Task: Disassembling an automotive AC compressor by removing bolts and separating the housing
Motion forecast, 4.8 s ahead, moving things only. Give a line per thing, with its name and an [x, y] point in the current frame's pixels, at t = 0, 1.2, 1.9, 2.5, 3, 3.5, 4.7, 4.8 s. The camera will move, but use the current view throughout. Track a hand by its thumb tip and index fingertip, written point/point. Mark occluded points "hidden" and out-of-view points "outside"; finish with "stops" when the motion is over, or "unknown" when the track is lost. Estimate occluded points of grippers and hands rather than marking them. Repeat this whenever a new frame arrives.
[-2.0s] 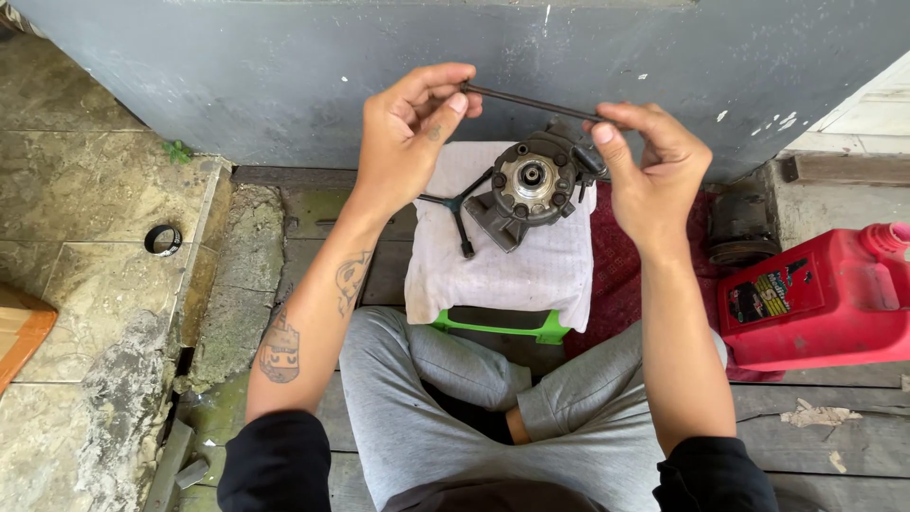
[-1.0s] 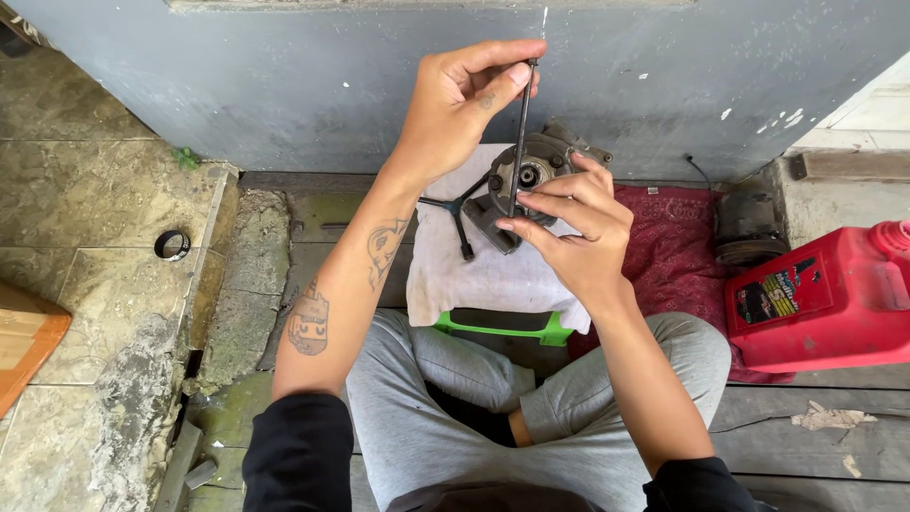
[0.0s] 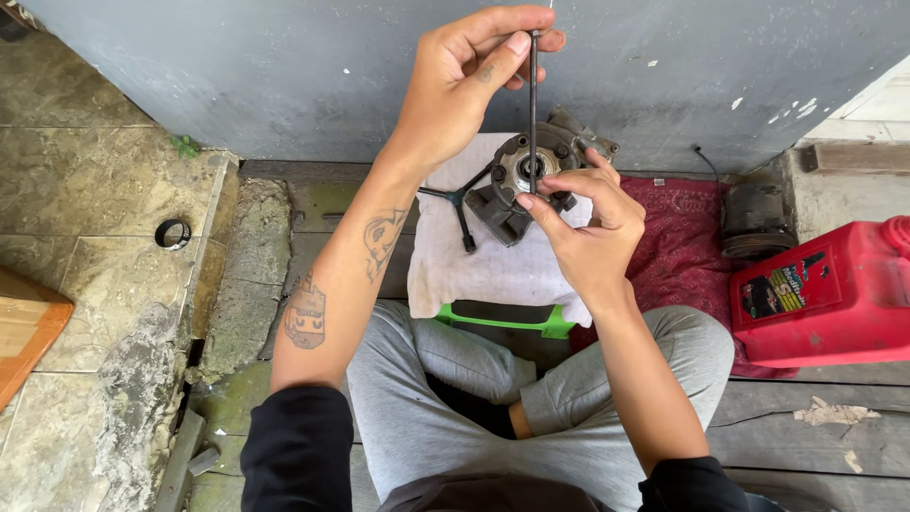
long dark metal bolt: [533, 111] [540, 118] [540, 120] [543, 123] [543, 136] [539, 136] [539, 105] [544, 109]
left hand: [524, 50]/[546, 20] [525, 46]/[539, 25] [545, 62]/[550, 41] [534, 72]/[554, 42] [558, 92]/[557, 63] [562, 87]/[557, 65] [524, 79]/[515, 49] [522, 88]/[510, 76]
right hand: [523, 200]/[548, 185] [553, 185]/[586, 150] [535, 189]/[537, 173] [545, 186]/[535, 167] [534, 183]/[554, 161] [532, 154]/[531, 138] [540, 130]/[544, 105] [528, 118]/[535, 101]

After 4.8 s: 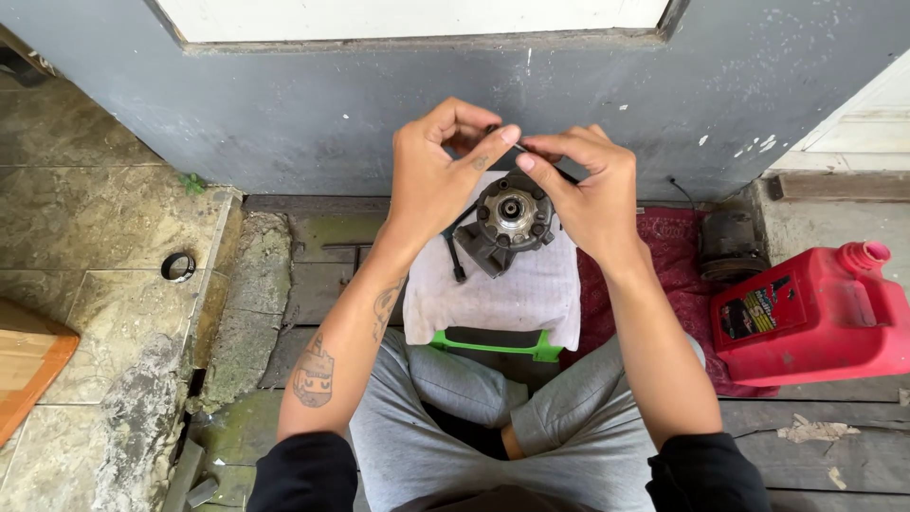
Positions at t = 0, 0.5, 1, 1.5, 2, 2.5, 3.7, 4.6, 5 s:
long dark metal bolt: [532, 152] [514, 154] [544, 153] [513, 161] [509, 164] [532, 154] [520, 151] [512, 152] [491, 110]
left hand: [512, 135]/[502, 125] [465, 153]/[452, 147] [492, 167]/[490, 152] [479, 162]/[478, 144] [474, 131]/[476, 133] [507, 145]/[518, 118] [522, 120]/[511, 104] [504, 123]/[494, 107] [446, 89]/[438, 87]
right hand: [518, 159]/[523, 145] [602, 140]/[600, 129] [542, 147]/[545, 141] [569, 141]/[571, 136] [540, 191]/[545, 174] [531, 168]/[529, 152] [528, 195]/[531, 177] [528, 163]/[517, 165] [569, 152]/[569, 135]

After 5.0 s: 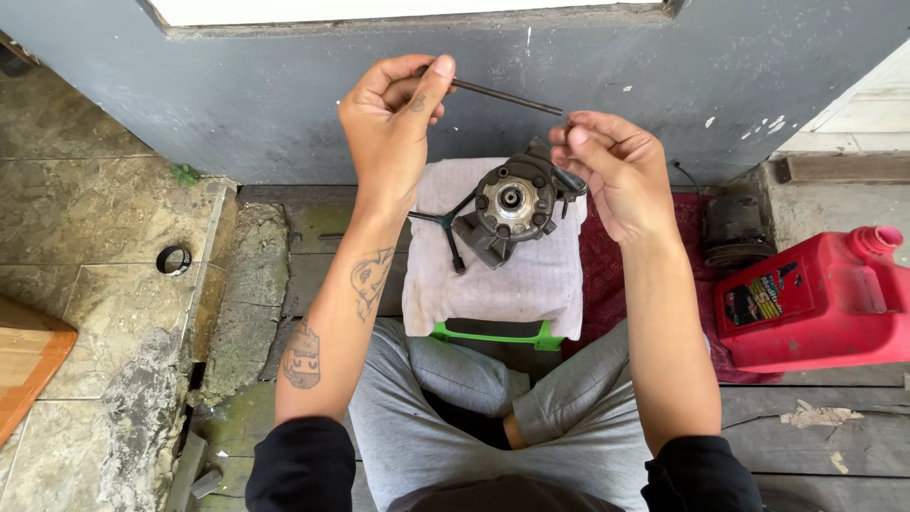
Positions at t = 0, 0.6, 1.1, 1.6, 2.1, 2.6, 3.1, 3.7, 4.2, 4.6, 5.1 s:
long dark metal bolt: [492, 92] [486, 98] [483, 103] [490, 112] [495, 116] [495, 121] [496, 123] [512, 131] [517, 134] [519, 136] [560, 115]
left hand: [444, 69]/[435, 68] [440, 77]/[431, 73] [439, 82]/[430, 79] [445, 91]/[436, 87] [450, 95]/[443, 93] [451, 97]/[442, 95] [453, 103]/[444, 100] [471, 112]/[464, 100] [465, 125]/[471, 113] [462, 120]/[473, 102] [475, 120]/[476, 87]
right hand: [575, 136]/[574, 118] [549, 167]/[544, 155] [510, 217]/[521, 182] [593, 168]/[575, 164] [590, 171]/[588, 144] [588, 178]/[592, 157] [574, 200]/[583, 144] [574, 165]/[572, 144] [577, 153]/[578, 137] [578, 160]/[580, 145] [577, 175]/[573, 160]

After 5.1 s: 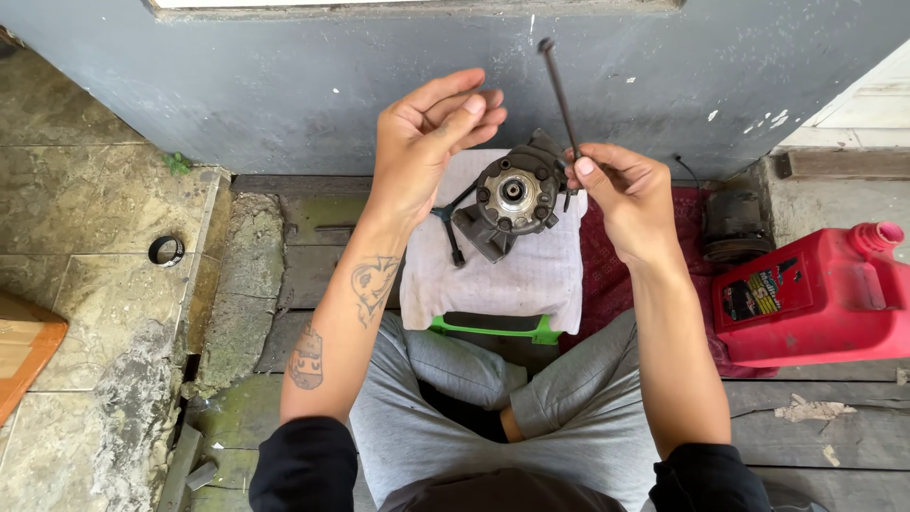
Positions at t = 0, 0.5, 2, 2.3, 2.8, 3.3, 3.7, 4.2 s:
long dark metal bolt: [563, 105] [532, 122] [672, 135] [675, 197] [669, 235] [671, 240] [662, 246] [663, 247]
left hand: [478, 109]/[479, 75] [514, 104]/[513, 66] [484, 130]/[486, 101] [439, 148]/[444, 127] [420, 157]/[423, 139] [405, 157]/[406, 140] [411, 165]/[412, 149] [410, 169]/[411, 152]
right hand: [579, 167]/[575, 151] [560, 181]/[552, 168] [665, 145]/[664, 121] [674, 193]/[681, 185] [668, 233]/[676, 226] [671, 232]/[680, 224] [661, 244]/[667, 236] [666, 251]/[668, 239]

